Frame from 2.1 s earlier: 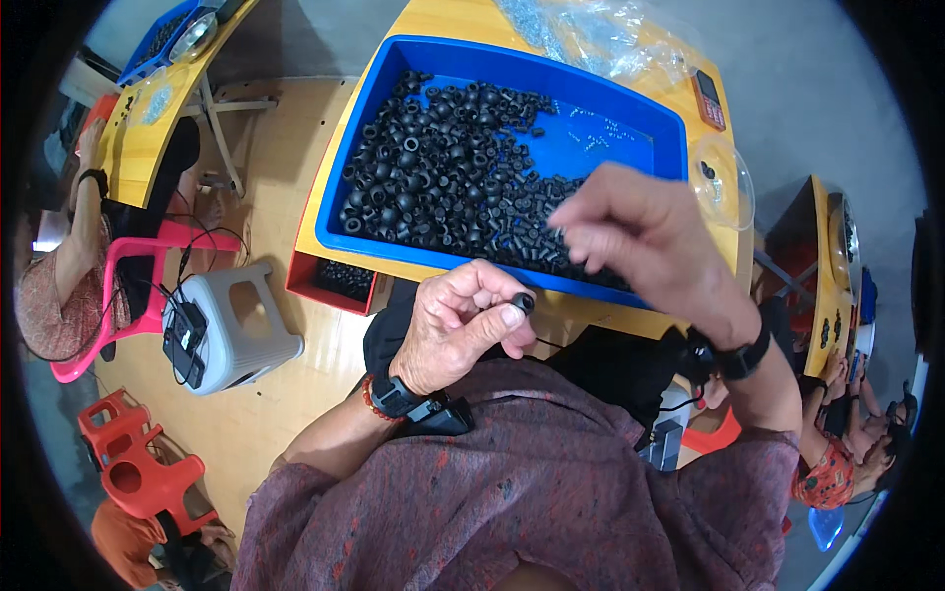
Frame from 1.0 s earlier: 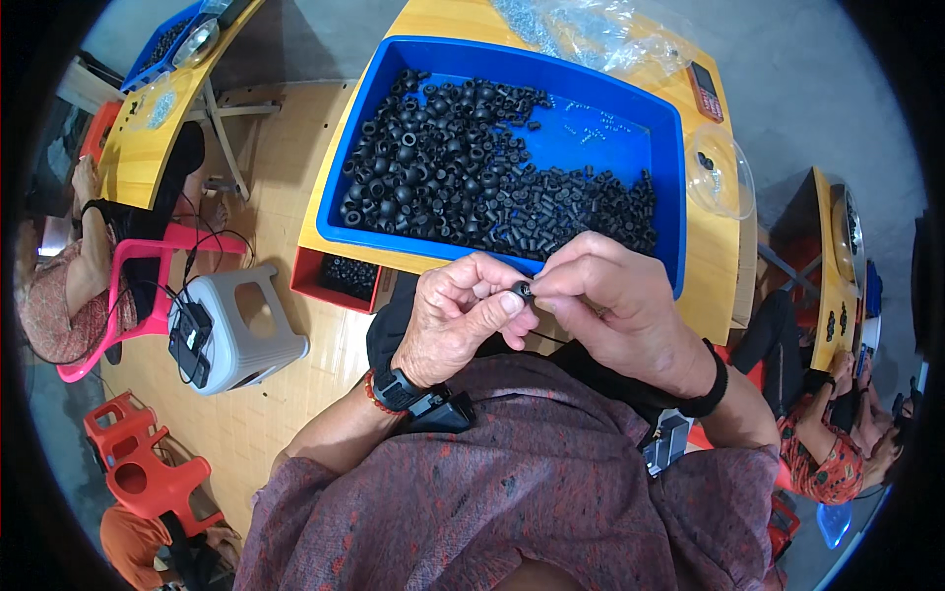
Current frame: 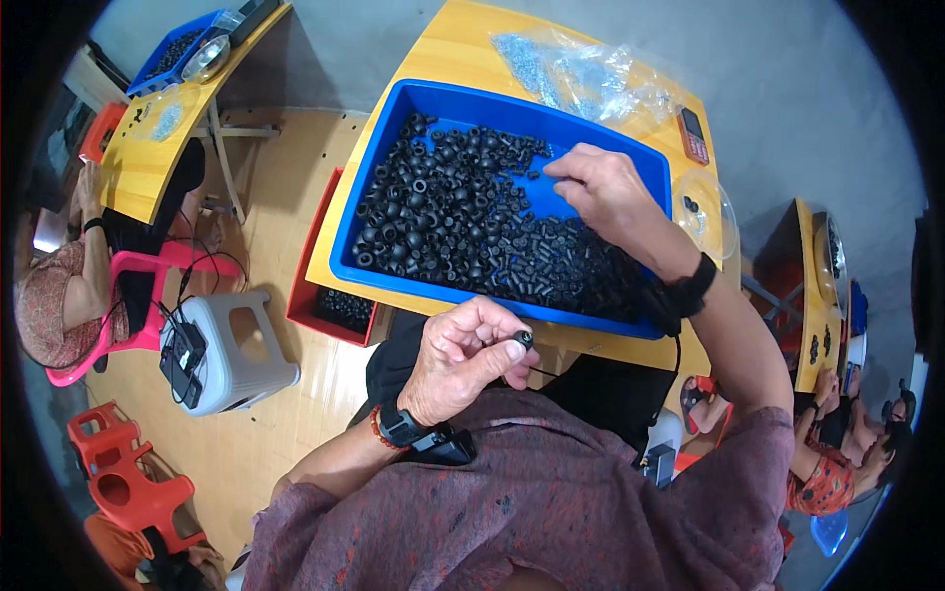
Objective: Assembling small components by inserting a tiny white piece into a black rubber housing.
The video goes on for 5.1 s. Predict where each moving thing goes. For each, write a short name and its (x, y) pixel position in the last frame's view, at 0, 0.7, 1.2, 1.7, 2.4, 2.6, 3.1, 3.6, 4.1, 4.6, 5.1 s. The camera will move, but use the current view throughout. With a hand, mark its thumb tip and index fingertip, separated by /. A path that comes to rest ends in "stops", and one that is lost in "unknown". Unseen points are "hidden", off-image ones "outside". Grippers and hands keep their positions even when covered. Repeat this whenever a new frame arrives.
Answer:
small black cylindrical plug: hidden (553, 232) (543, 321) (561, 301) (538, 336) (537, 339) hidden hidden hidden hidden hidden
right hand: (566, 184)/(553, 173) (565, 239)/(548, 221) (556, 325)/(545, 307) (572, 312)/(562, 297) (554, 338)/(546, 331) (555, 340)/(542, 335) (547, 356)/(533, 350) (551, 350)/(542, 340) (554, 349)/(551, 348) (542, 346)/(535, 340) (542, 356)/(532, 344)

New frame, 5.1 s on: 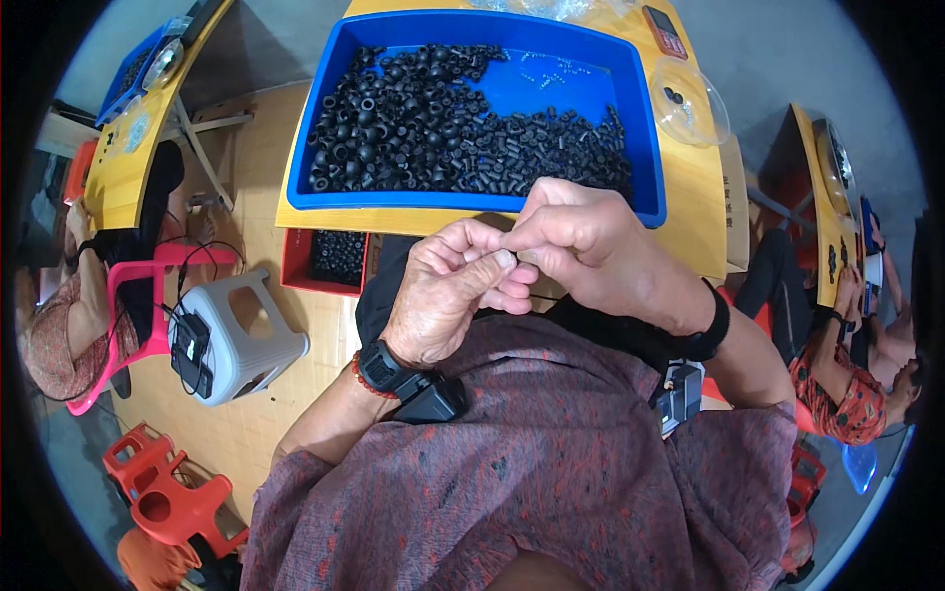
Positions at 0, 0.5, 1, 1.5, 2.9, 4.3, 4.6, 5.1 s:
left hand: (496, 249)/(509, 242) (494, 250)/(507, 243) (495, 248)/(506, 248) (495, 250)/(505, 247) (512, 268)/(513, 269) (505, 253)/(509, 264) (501, 254)/(505, 264) (500, 250)/(510, 250)
right hand: (521, 254)/(507, 242) (519, 266)/(505, 247) (522, 278)/(516, 250) (508, 288)/(504, 245) (517, 295)/(526, 271) (511, 283)/(524, 257) (507, 287)/(517, 261) (506, 281)/(528, 254)

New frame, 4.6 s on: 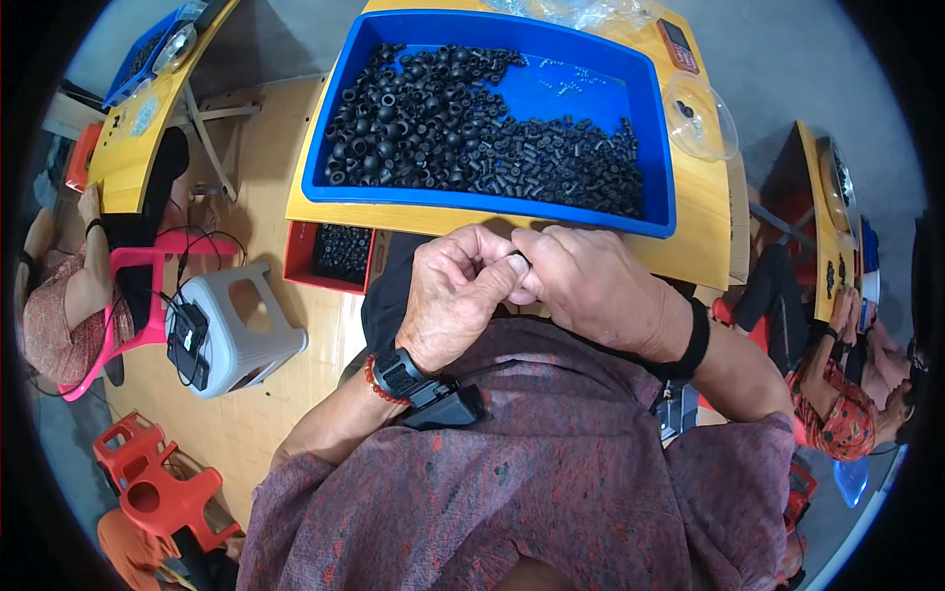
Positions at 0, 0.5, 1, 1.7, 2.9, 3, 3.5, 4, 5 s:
round black rubber housing: (521, 259) (530, 256) (522, 260) (525, 260) hidden hidden (541, 284) (527, 281) (495, 257)
left hand: (516, 257)/(518, 267) (514, 254)/(523, 254) (515, 258)/(519, 263) (511, 250)/(523, 255) (523, 280)/(525, 287) (523, 284)/(526, 291) (527, 282)/(533, 283) (524, 280)/(529, 282) (477, 247)/(485, 256)
right hand: (519, 290)/(531, 264) (518, 284)/(541, 258) (516, 287)/(520, 257) (515, 284)/(512, 243) (530, 302)/(534, 262) (529, 309)/(532, 267) (535, 307)/(545, 268) (531, 303)/(528, 267) (610, 272)/(603, 258)

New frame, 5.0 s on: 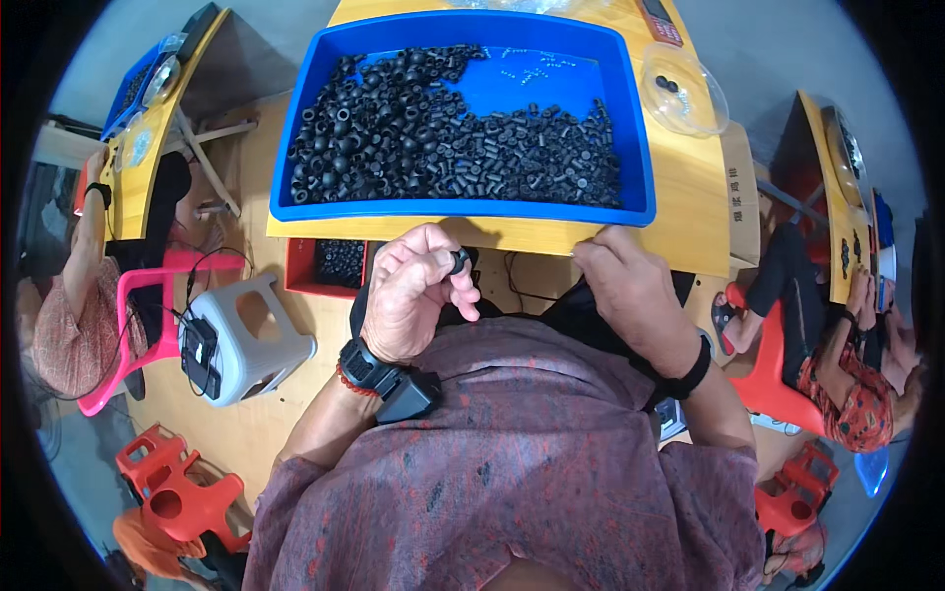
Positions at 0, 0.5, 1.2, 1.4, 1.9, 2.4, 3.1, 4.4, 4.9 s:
round black rubber housing: (458, 260) (224, 253) hidden hidden hidden hidden hidden hidden hidden
tiny silvery white insert: hidden (564, 261) (558, 267) (552, 267) (560, 279) (549, 252) (489, 210) (478, 221) (468, 222)
left hand: (437, 251)/(449, 259) (213, 265)/(223, 261) (250, 239)/(243, 231) (288, 190)/(278, 178) (346, 161)/(335, 142) (438, 178)/(438, 147) (481, 248)/(462, 207) (481, 247)/(456, 220) (478, 247)/(455, 213)
right hand: (591, 266)/(582, 252) (570, 268)/(566, 261) (556, 278)/(556, 267) (552, 278)/(551, 266) (565, 285)/(561, 276) (551, 262)/(548, 253) (503, 213)/(495, 200) (486, 232)/(472, 209) (486, 230)/(464, 208)

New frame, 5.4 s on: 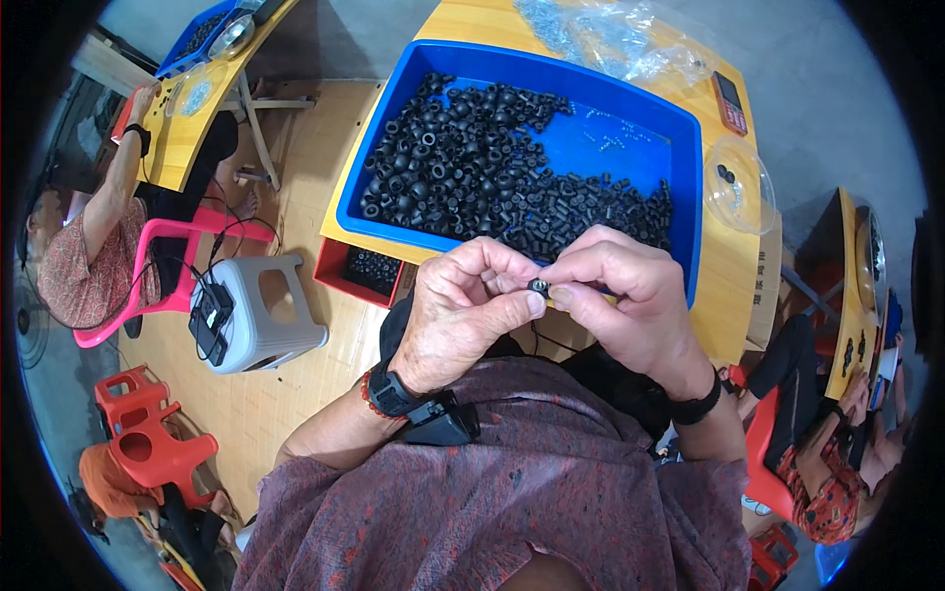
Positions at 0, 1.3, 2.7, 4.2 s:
round black rubber housing: (537, 288) (536, 285) (533, 278) (555, 269)
left hand: (536, 303)/(529, 273) (536, 297)/(527, 275) (532, 286)/(530, 264) (553, 278)/(552, 257)
right hand: (556, 288)/(545, 273) (551, 290)/(543, 272) (614, 182)/(618, 177) (598, 256)/(592, 234)

